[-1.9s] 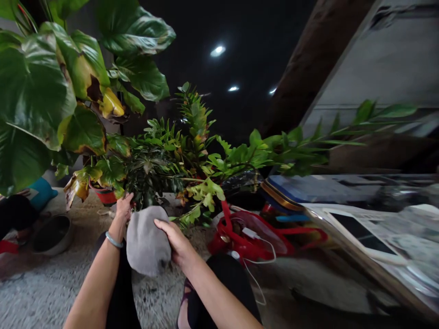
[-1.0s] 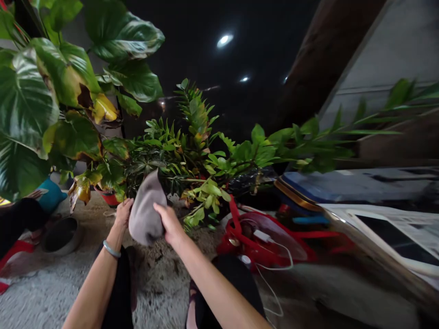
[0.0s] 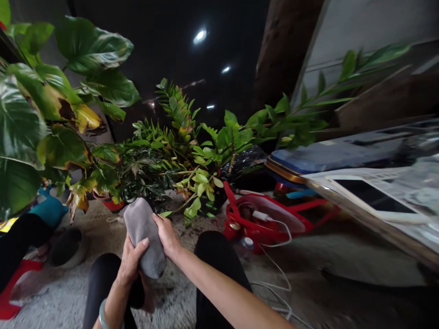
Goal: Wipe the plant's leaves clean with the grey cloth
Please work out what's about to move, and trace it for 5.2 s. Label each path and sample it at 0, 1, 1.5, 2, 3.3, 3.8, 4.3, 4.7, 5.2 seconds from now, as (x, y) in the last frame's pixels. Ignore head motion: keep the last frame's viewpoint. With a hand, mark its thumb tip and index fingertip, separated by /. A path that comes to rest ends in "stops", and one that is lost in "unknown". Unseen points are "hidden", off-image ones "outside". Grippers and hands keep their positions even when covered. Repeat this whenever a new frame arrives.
grey cloth: (145, 236) (132, 222) (127, 182) (128, 157) (148, 225) (148, 229) (154, 208) (143, 179) (142, 174)
left hand: (147, 239)/(140, 225) (135, 222)/(129, 220) (130, 182)/(123, 178) (137, 167)/(133, 164) (151, 210)/(151, 208) (153, 211)/(154, 212) (153, 201)/(153, 201) (143, 179)/(142, 178) (139, 170)/(139, 172)
right hand: (151, 213)/(149, 220) (158, 190)/(162, 186) (165, 186)/(171, 180) (161, 190)/(164, 192) (164, 194)/(170, 199) stops

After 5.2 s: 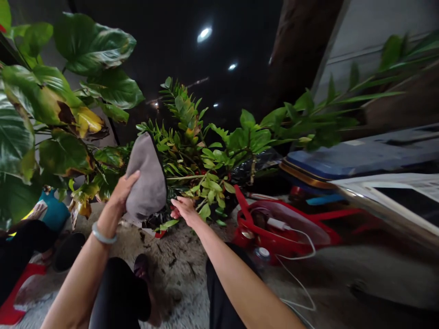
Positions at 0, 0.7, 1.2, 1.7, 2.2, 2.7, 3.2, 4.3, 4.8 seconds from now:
grey cloth: (145, 180) (154, 214) (150, 202) (145, 184) (125, 191) (128, 189) (118, 194) (143, 177) (142, 190)
left hand: (142, 176)/(142, 178) (155, 203)/(155, 205) (152, 196)/(151, 197) (142, 182)/(142, 184) (127, 190)/(126, 191) (126, 188)/(127, 189) (115, 189)/(118, 190) (140, 177)/(141, 177) (141, 184)/(143, 182)

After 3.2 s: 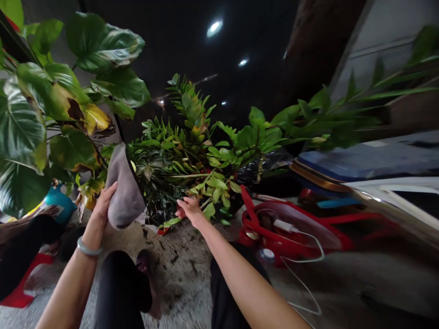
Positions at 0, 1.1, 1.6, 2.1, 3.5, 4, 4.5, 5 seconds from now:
grey cloth: (124, 189) (149, 173) (147, 185) (152, 192) (161, 230) (163, 235) (151, 225) (142, 217)
left hand: (121, 184)/(124, 185) (147, 173)/(147, 173) (148, 179)/(149, 178) (151, 180)/(152, 180) (163, 213)/(163, 215) (166, 218)/(166, 219) unknown

